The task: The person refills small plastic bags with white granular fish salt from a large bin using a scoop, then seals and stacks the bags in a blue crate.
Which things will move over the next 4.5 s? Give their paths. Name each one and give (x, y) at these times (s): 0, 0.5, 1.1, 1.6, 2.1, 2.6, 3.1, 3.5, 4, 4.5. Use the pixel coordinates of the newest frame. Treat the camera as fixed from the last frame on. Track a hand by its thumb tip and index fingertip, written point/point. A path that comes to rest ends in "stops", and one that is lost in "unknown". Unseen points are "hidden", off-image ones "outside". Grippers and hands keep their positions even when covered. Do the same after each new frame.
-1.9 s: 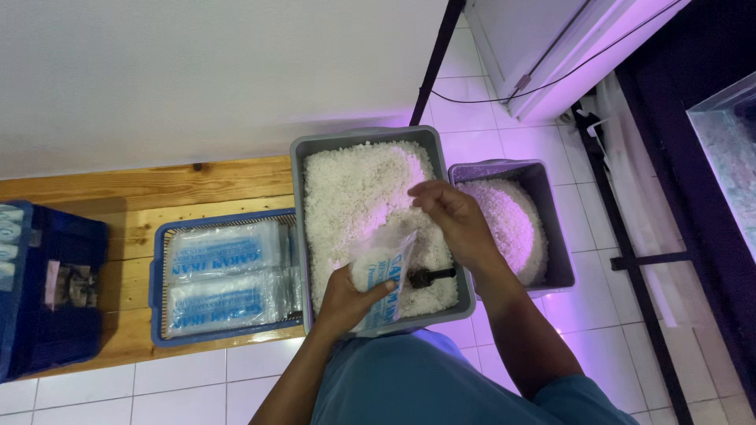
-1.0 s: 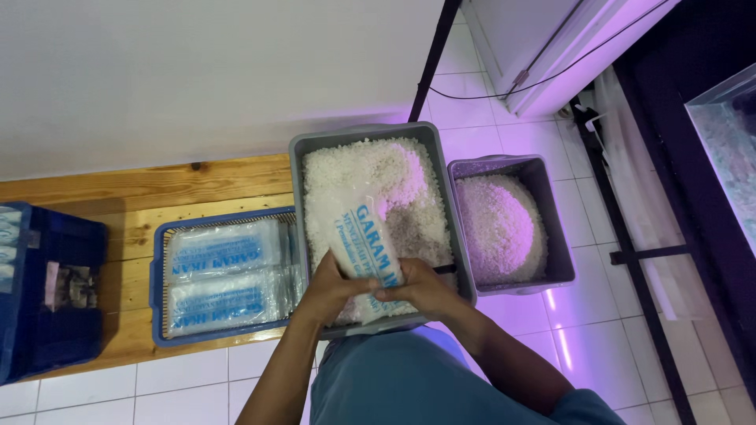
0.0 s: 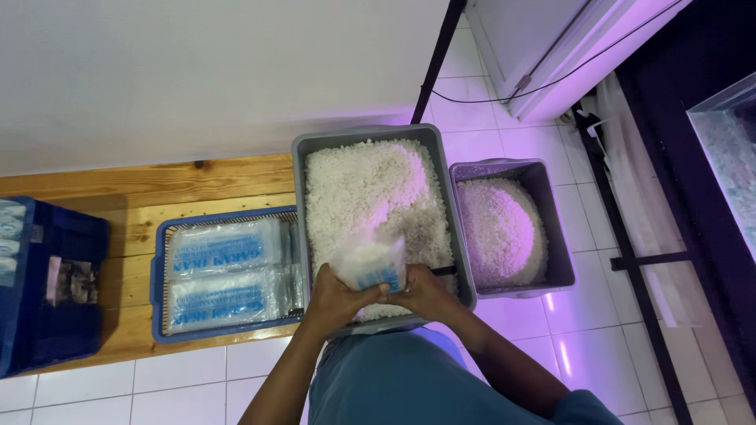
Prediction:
filled plastic salt bag with blue print: (371, 269) (386, 280) (370, 282) (371, 278) (373, 279) (345, 278) (338, 281) (344, 277) (354, 267) (350, 272)
left hand: (385, 289)/(380, 264) (396, 295)/(394, 267) (379, 296)/(380, 270) (381, 291)/(383, 264) (385, 293)/(387, 263) (362, 290)/(358, 264) (354, 294)/(356, 265) (362, 286)/(361, 259) (369, 278)/(365, 255) (373, 278)/(370, 267)
right hand: (376, 301)/(370, 287) (379, 298)/(371, 261) (373, 291)/(370, 269) (383, 264)/(385, 261) (388, 263)/(397, 264) (358, 265)/(365, 258) (348, 262)/(360, 266) (365, 244)/(368, 264) (358, 263)/(360, 246) (349, 262)/(349, 264)

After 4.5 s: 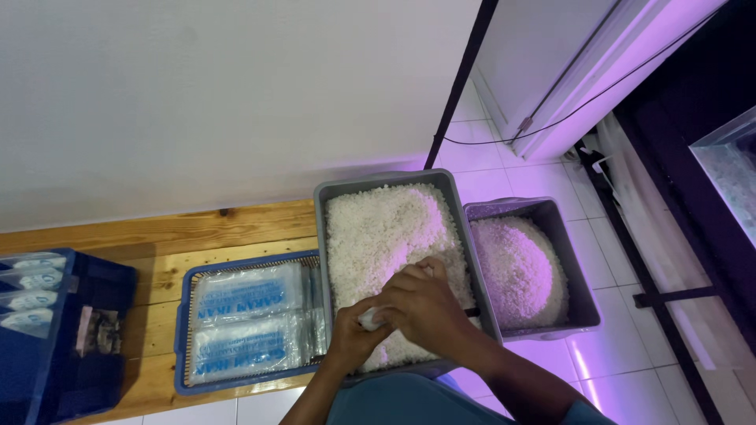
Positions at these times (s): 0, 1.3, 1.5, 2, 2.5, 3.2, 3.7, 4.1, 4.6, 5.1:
filled plastic salt bag with blue print: (374, 318) (377, 321) (380, 321) (361, 316) (247, 338) (132, 364) (74, 381) outside outside (54, 340)
left hand: (396, 323)/(392, 312) (397, 326)/(391, 325) (400, 325)/(392, 325) (388, 322)/(382, 311) (286, 344)/(282, 320) (165, 371)/(171, 344) (114, 389)/(122, 359) outside (10, 362)/(13, 336) (67, 347)/(65, 328)
right hand: (375, 307)/(375, 310) (378, 298)/(381, 315) (384, 293)/(378, 315) (375, 293)/(368, 311) (241, 313)/(234, 334) (100, 351)/(113, 357) (45, 360)/(51, 371) outside outside (39, 329)/(55, 324)

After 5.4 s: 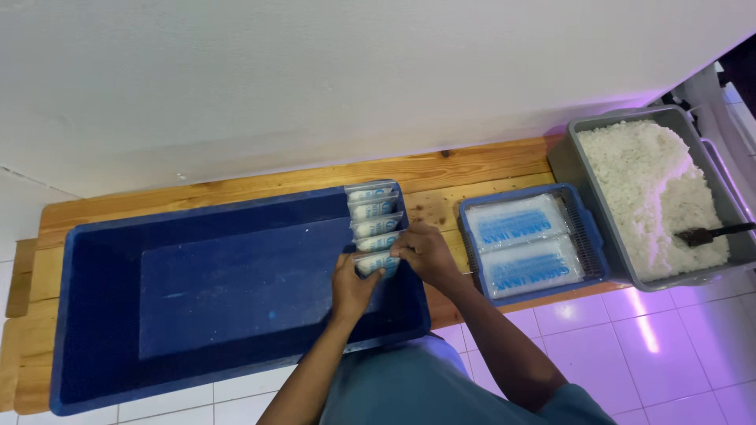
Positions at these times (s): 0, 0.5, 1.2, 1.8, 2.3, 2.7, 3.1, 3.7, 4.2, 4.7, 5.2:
clear plastic bag with blue print: (516, 223) (516, 223) (516, 223) (516, 223) (516, 223) (523, 222) (574, 240) (680, 246) (696, 245) (708, 241) (723, 228)
small black scoop: (706, 236) (706, 236) (706, 236) (706, 236) (706, 236) (706, 236) (706, 236) (706, 236) (706, 236) (706, 236) (684, 241)
left hand: (383, 270)/(367, 257) (390, 271)/(365, 253) (423, 307)/(418, 311) (526, 291)/(533, 279) (528, 286)/(532, 277) (526, 284)/(525, 273) (596, 267)/(582, 217) (692, 272)/(683, 217) (723, 269)/(704, 223) (709, 269)/(700, 219) outside/(737, 203)
right hand: (388, 252)/(394, 249) (401, 254)/(407, 243) (444, 260)/(447, 268) (535, 262)/(531, 258) (542, 221)/(554, 213) (560, 214)/(561, 208) (580, 254)/(579, 243) (710, 249)/(710, 242) (716, 248)/(714, 232) (748, 235)/(746, 226) (704, 244)/(698, 241)

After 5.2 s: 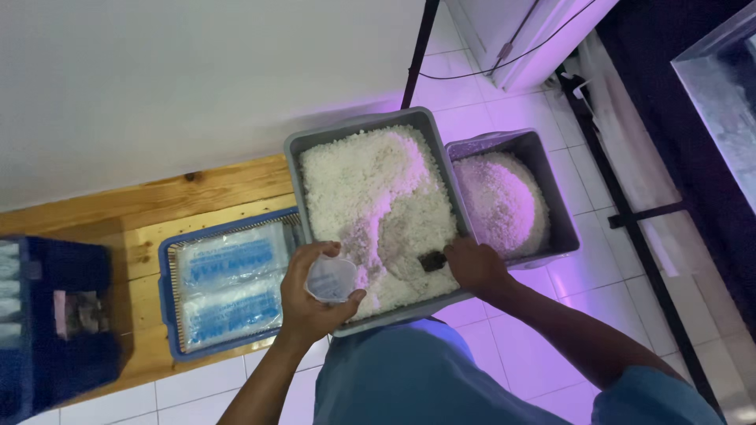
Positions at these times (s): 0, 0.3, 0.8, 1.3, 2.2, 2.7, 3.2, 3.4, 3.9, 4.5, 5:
clear plastic bag with blue print: (332, 279) (332, 284) (351, 284) (370, 273) (375, 267) (360, 275) (371, 267) (375, 267) stops
small black scoop: (437, 260) (429, 269) (402, 273) (431, 246) (413, 238) (432, 242) (422, 242) (440, 228) (399, 247) (401, 249) (429, 225)
left hand: (365, 291)/(330, 252) (361, 290)/(325, 256) (377, 300)/(339, 255) (390, 291)/(360, 242) (390, 287)/(365, 238) (382, 295)/(357, 248) (391, 289)/(362, 242) (393, 288)/(366, 241) (397, 283)/(369, 230) (391, 281)/(365, 236) (392, 282)/(365, 234)
right hand: (455, 262)/(454, 259) (450, 270)/(462, 271) (426, 281)/(429, 272) (456, 250)/(459, 238) (457, 238)/(445, 219) (454, 246)/(454, 232) (446, 241)/(443, 228) (471, 226)/(464, 214) (436, 248)/(416, 231) (414, 249)/(412, 240) (460, 225)/(452, 212)

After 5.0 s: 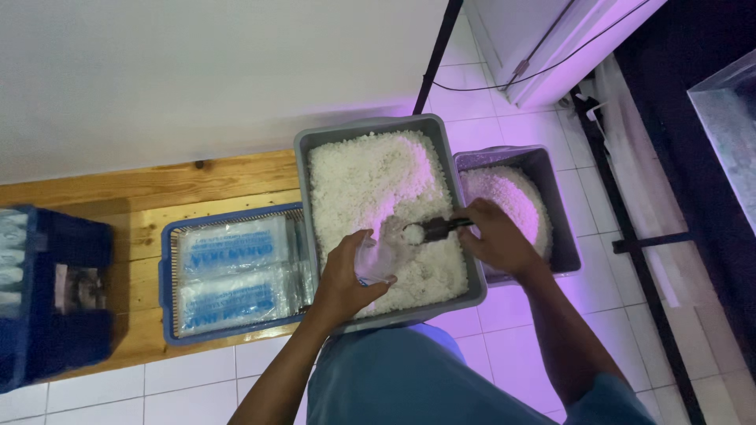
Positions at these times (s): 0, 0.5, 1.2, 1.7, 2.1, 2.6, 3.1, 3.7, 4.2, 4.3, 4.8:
small black scoop: (432, 230) (394, 248) (405, 269) (437, 232) (390, 248) (396, 204) (416, 253) (423, 233) (417, 230) (431, 219) (416, 253)
right hand: (463, 233)/(456, 219) (430, 248)/(419, 236) (417, 266)/(417, 260) (470, 235)/(464, 222) (425, 249)/(411, 235) (419, 208)/(412, 194) (433, 253)/(433, 244) (457, 230)/(453, 216) (452, 232)/(448, 214) (462, 223)/(459, 207) (431, 254)/(430, 245)

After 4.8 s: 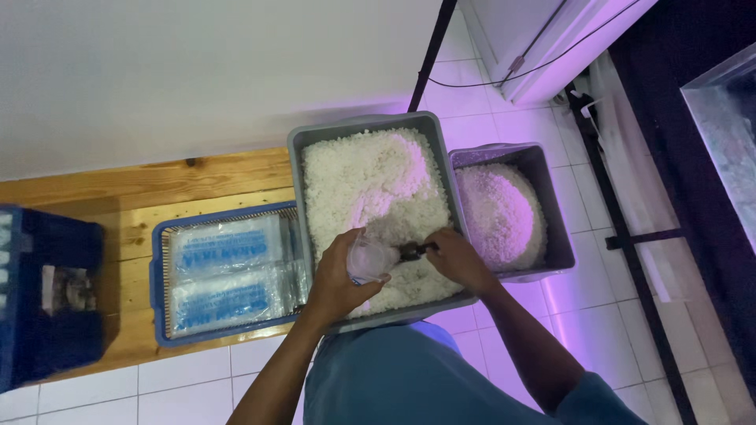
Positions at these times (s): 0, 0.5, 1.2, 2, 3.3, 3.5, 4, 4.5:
small black scoop: (412, 251) (426, 231) (433, 234) (433, 235) (408, 238) (424, 229) (388, 252) (425, 218)
right hand: (428, 252)/(426, 243) (456, 228)/(453, 215) (451, 237)/(459, 230) (465, 238)/(458, 222) (424, 240)/(423, 229) (447, 231)/(445, 218) (415, 254)/(412, 247) (441, 223)/(442, 210)

